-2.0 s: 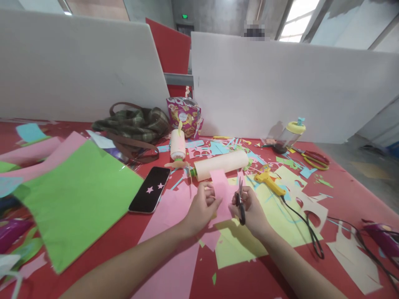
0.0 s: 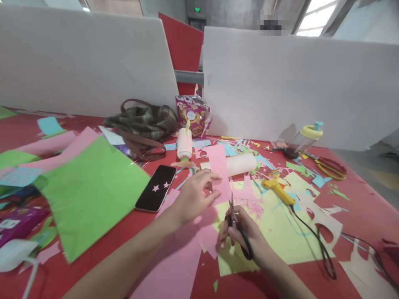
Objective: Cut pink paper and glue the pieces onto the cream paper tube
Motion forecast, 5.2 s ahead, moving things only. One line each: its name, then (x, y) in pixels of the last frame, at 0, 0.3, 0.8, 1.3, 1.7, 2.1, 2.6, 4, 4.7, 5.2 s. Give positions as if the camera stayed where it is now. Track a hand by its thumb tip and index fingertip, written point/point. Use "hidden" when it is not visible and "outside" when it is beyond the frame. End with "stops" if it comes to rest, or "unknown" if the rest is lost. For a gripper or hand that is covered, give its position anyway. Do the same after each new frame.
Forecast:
black-handled scissors: (237, 226) (236, 224) (236, 224) (235, 222) (235, 222) (235, 222) (234, 223) (235, 223) (235, 219) (234, 219)
straight-edged pink paper piece: (219, 174) (219, 174) (220, 174) (219, 174) (219, 174) (220, 174) (220, 175) (223, 180) stops
left hand: (218, 191)/(222, 182) (219, 192)/(222, 183) (219, 193)/(222, 183) (218, 192)/(222, 183) (219, 192)/(221, 183) (219, 192)/(222, 183) (219, 193)/(221, 184) (219, 197)/(224, 188) stops
right hand: (227, 227)/(230, 219) (228, 227)/(231, 221) (226, 227)/(230, 220) (226, 228)/(230, 222) (228, 229)/(231, 222) (227, 230)/(231, 222) (226, 231)/(230, 221) (239, 230)/(230, 222) (239, 227)/(226, 215) (237, 226)/(225, 212)

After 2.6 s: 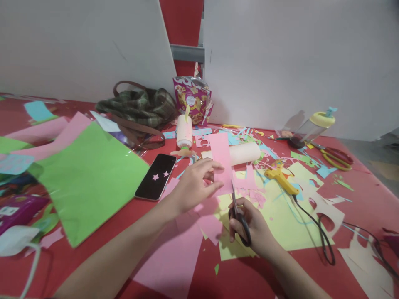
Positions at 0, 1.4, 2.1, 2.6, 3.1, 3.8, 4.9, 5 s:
straight-edged pink paper piece: (222, 164) (226, 170) (226, 173) (224, 171) stops
left hand: (221, 183)/(223, 173) (221, 187)/(226, 178) (222, 190)/(228, 181) (221, 190)/(225, 179) (220, 187)/(224, 176) (222, 189)/(226, 179) (224, 190)/(227, 178) (225, 190)/(227, 178)
right hand: (227, 221)/(232, 211) (241, 221)/(232, 211) (242, 218)/(228, 205) (239, 216)/(227, 202) (240, 218)/(227, 202) (243, 211)/(226, 202) (245, 217)/(228, 201) (245, 218)/(228, 200)

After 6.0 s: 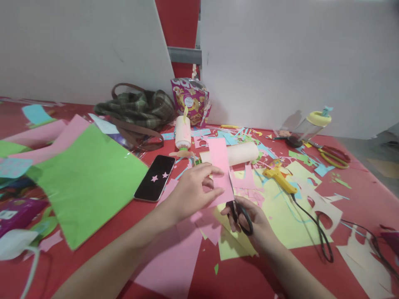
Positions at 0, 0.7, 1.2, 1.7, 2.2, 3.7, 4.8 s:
straight-edged pink paper piece: (221, 169) (221, 169) (221, 169) (225, 179) (228, 186) stops
left hand: (222, 188)/(224, 177) (222, 188)/(225, 177) (222, 190)/(224, 174) (226, 196)/(229, 180) (225, 203)/(232, 187) (231, 202)/(236, 185) (230, 203)/(235, 182)
right hand: (240, 217)/(229, 202) (238, 217)/(230, 203) (238, 218)/(230, 202) (249, 221)/(231, 202) (249, 219)/(236, 199) (243, 215)/(232, 203) (240, 214)/(233, 202)

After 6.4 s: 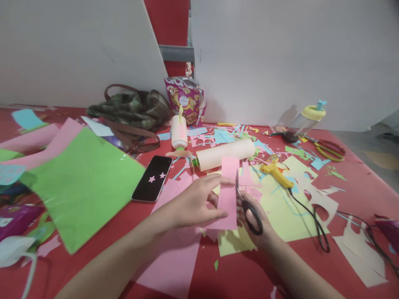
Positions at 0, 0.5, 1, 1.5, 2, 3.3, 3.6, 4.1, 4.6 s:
black-handled scissors: (243, 203) (241, 203) (238, 206) (234, 210) (235, 211) (231, 221) stops
straight-edged pink paper piece: (228, 194) (227, 195) (222, 196) (213, 201) (214, 204) (197, 221) (194, 221) stops
left hand: (228, 214)/(236, 187) (226, 214)/(235, 188) (219, 215)/(231, 190) (209, 217)/(224, 193) (209, 222)/(225, 196) (186, 235)/(215, 209) (184, 237)/(213, 212) stops
right hand: (246, 211)/(231, 198) (243, 211)/(232, 200) (242, 215)/(230, 203) (240, 221)/(227, 207) (242, 220)/(226, 208) (238, 233)/(221, 218) (237, 234)/(222, 222) (237, 235)/(223, 222) (235, 237)/(222, 222)

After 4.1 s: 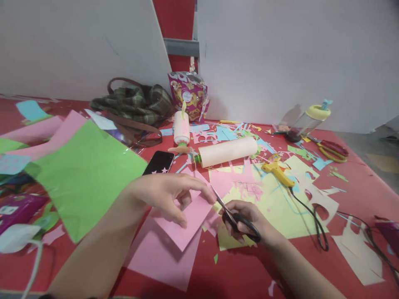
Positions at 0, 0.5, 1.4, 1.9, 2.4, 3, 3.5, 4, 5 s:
black-handled scissors: (231, 217) (231, 217) (231, 217) (232, 217) (233, 212) (246, 201) (239, 206) (264, 189) (253, 196)
straight-edged pink paper piece: (196, 214) (194, 214) (193, 214) hidden hidden (210, 225) (213, 228) (212, 227) (212, 224)
jagged pink paper scrap: (226, 180) (226, 180) (226, 180) (226, 180) (226, 180) (226, 180) (226, 180) (233, 188) (231, 193)
right hand: (238, 230)/(224, 217) (236, 231)/(223, 217) (233, 232)/(224, 216) (234, 232)/(224, 217) (234, 224)/(227, 210) (237, 211)/(239, 192) (228, 216)/(234, 202) (251, 193)/(259, 182) (238, 200)/(246, 190)

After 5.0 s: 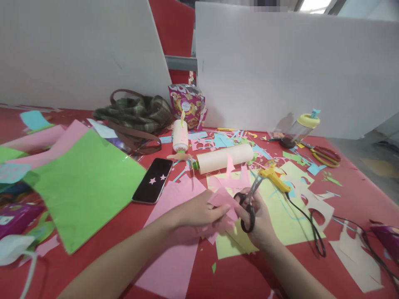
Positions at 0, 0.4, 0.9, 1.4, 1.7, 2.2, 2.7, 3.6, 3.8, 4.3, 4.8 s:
black-handled scissors: (249, 201) (254, 196) (250, 198) (248, 199) (237, 205) (229, 210) stops
jagged pink paper scrap: (227, 198) (235, 187) (229, 188) (223, 181) (211, 169) stops
left hand: (231, 208)/(221, 226) (225, 190)/(222, 188) (230, 206)/(237, 203) (225, 198)/(231, 190) (217, 185)/(219, 174) (220, 186)/(220, 175) (219, 189)/(221, 177) (221, 189)/(220, 177) (221, 189)/(220, 177) stops
right hand: (235, 206)/(243, 196) (239, 200)/(247, 192) (237, 203)/(245, 193) (236, 203)/(243, 193) (229, 211)/(231, 198) (227, 219)/(221, 199) (228, 221)/(221, 196) (226, 217)/(221, 197) (226, 216)/(220, 197) (226, 215)/(221, 197) (226, 216)/(220, 201)

